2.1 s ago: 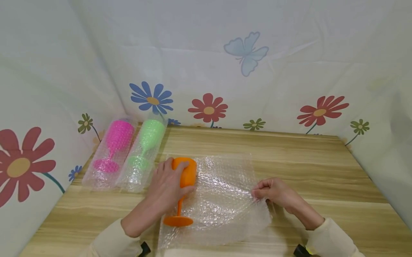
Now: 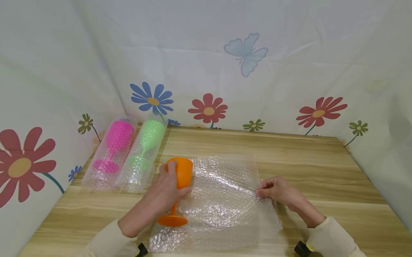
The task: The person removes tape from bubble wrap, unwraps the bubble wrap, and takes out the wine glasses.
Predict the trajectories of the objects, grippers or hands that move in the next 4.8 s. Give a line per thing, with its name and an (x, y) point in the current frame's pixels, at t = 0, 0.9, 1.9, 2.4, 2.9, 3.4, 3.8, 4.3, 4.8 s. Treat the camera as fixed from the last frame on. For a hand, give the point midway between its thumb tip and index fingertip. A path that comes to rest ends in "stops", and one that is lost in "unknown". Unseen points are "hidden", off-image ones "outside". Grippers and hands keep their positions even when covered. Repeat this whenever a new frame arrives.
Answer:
orange plastic wine glass: (178, 188) (177, 186) (190, 180) (190, 179) (191, 179) (195, 172) (196, 170) (198, 169) (204, 165)
clear bubble wrap sheet: (216, 200) (219, 200) (232, 193) (232, 192) (233, 191) (239, 185) (241, 183) (243, 181) (252, 178)
left hand: (180, 174) (176, 174) (190, 167) (191, 167) (190, 165) (194, 159) (199, 155) (203, 155) (207, 151)
right hand: (251, 192) (253, 190) (265, 184) (268, 184) (266, 181) (270, 176) (272, 174) (275, 172) (281, 169)

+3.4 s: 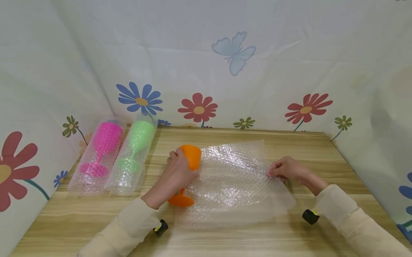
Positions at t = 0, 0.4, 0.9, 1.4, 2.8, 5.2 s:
orange plastic wine glass: (187, 172) (187, 170) (189, 169) (195, 164) (196, 151) (183, 123)
clear bubble wrap sheet: (231, 183) (233, 180) (235, 179) (243, 175) (275, 165) (306, 163)
left hand: (185, 159) (190, 154) (194, 154) (198, 151) (195, 137) (178, 116)
right hand: (261, 173) (263, 171) (265, 169) (271, 165) (296, 162) (328, 162)

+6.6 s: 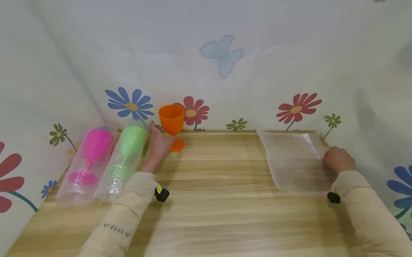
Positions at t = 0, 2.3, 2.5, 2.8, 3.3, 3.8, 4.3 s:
green wine glass in bubble wrap: (126, 161) (129, 165) (129, 166) (129, 167) (130, 167) (131, 172) (137, 183)
left hand: (162, 127) (129, 152) (129, 154) (128, 154) (130, 155) (130, 162) (134, 172)

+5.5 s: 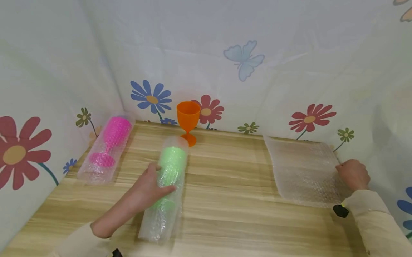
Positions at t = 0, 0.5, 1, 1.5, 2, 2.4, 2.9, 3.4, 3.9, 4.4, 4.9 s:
green wine glass in bubble wrap: (167, 188) (181, 196) (194, 198) (198, 198) stops
left hand: (165, 175) (179, 184) (191, 186) (196, 185) stops

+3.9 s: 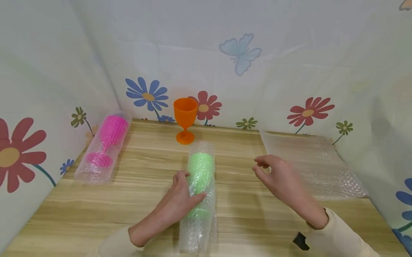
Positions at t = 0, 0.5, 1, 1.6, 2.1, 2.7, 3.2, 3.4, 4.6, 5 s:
left hand: (194, 182) (194, 182) (193, 182) (193, 183) (198, 183) (193, 191) (192, 191) (196, 191) (196, 188) (194, 186)
right hand: (249, 164) (230, 185) (215, 206) (206, 219) (209, 213) (209, 212) (208, 209) (205, 208) (210, 204) (207, 203)

